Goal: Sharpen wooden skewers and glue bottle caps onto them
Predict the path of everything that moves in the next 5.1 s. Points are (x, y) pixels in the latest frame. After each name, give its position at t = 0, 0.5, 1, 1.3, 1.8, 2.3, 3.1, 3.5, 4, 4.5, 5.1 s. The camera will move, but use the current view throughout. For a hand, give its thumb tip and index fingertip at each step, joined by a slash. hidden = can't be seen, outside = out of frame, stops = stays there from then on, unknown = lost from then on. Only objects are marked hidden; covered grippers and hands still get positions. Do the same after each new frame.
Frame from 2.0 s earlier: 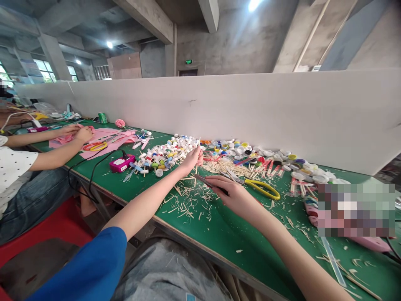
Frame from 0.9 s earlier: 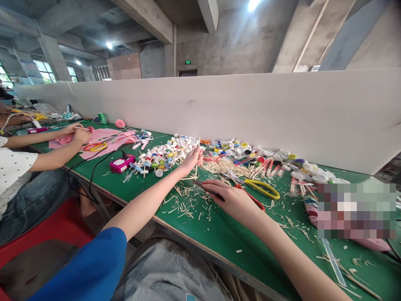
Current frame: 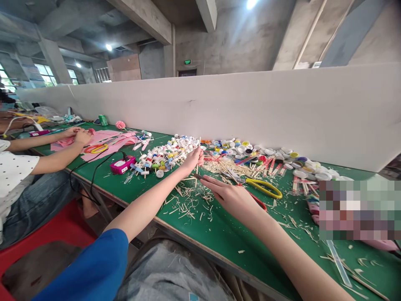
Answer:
dark metal knife: (209, 182) (208, 191) (211, 180) (210, 180) (210, 181) (208, 185) (207, 180) (208, 181) (209, 190) (208, 182) (207, 190)
right hand: (218, 190)/(200, 181) (216, 195)/(199, 190) (220, 189)/(204, 180) (218, 189)/(204, 184) (217, 189)/(204, 187) (217, 194)/(206, 197) (219, 190)/(205, 189) (217, 191)/(206, 193) (216, 199)/(206, 203) (219, 191)/(209, 191) (216, 198)/(208, 202)

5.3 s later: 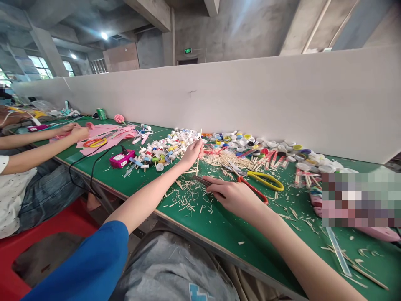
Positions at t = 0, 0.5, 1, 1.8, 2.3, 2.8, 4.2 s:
dark metal knife: (209, 184) (210, 177) (210, 184) (211, 172) (211, 174) (208, 185) (210, 177)
right hand: (217, 190)/(208, 193) (222, 186)/(210, 186) (217, 191)/(207, 193) (226, 185)/(211, 184) (223, 187)/(215, 193) (219, 195)/(212, 202) (218, 188)/(214, 193)

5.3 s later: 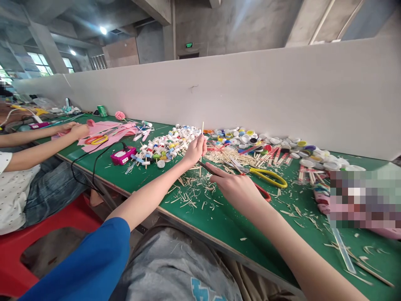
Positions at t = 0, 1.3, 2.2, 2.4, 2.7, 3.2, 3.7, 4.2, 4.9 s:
dark metal knife: (212, 171) (212, 172) (213, 174) (212, 182) (213, 181) (212, 171) (211, 181) (211, 172) (212, 174)
right hand: (226, 183)/(216, 185) (224, 184)/(216, 188) (223, 187)/(214, 192) (222, 191)/(214, 198) (222, 188)/(213, 193) (227, 183)/(215, 183) (218, 186)/(210, 189) (222, 183)/(214, 186) (220, 185)/(214, 189)

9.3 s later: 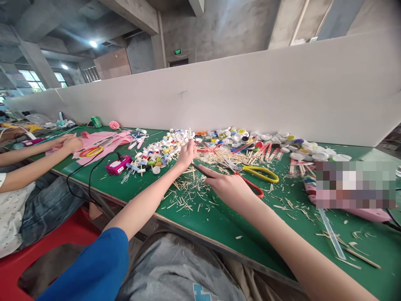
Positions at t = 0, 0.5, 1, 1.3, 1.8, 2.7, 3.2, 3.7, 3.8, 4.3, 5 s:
dark metal knife: (206, 172) (204, 172) (206, 172) (205, 174) (204, 176) (206, 184) (207, 183) (210, 173) (207, 174) (205, 174) (203, 176)
right hand: (218, 183)/(211, 187) (212, 181)/(207, 188) (213, 182)/(210, 191) (211, 183)/(206, 189) (213, 186)/(211, 194) (217, 194)/(213, 203) (218, 192)/(212, 199) (223, 183)/(217, 189) (220, 183)/(216, 189) (213, 184)/(209, 191) (215, 186)/(209, 191)

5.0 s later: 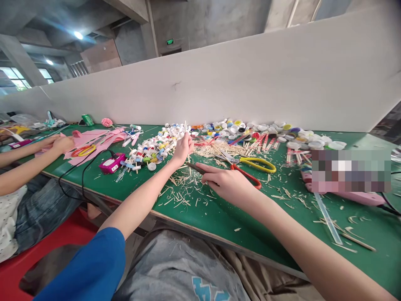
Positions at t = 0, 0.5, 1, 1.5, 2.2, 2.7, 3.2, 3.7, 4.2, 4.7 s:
dark metal knife: (200, 170) (201, 167) (201, 172) (204, 177) (201, 168) (203, 172) (201, 170) stops
right hand: (212, 179)/(207, 185) (211, 176)/(206, 182) (211, 180)/(206, 188) (214, 183)/(206, 189) (211, 178)/(207, 185) (213, 184)/(209, 193) (212, 180)/(206, 187) (211, 179)/(208, 187) (214, 182)/(210, 192) (212, 182)/(208, 190)

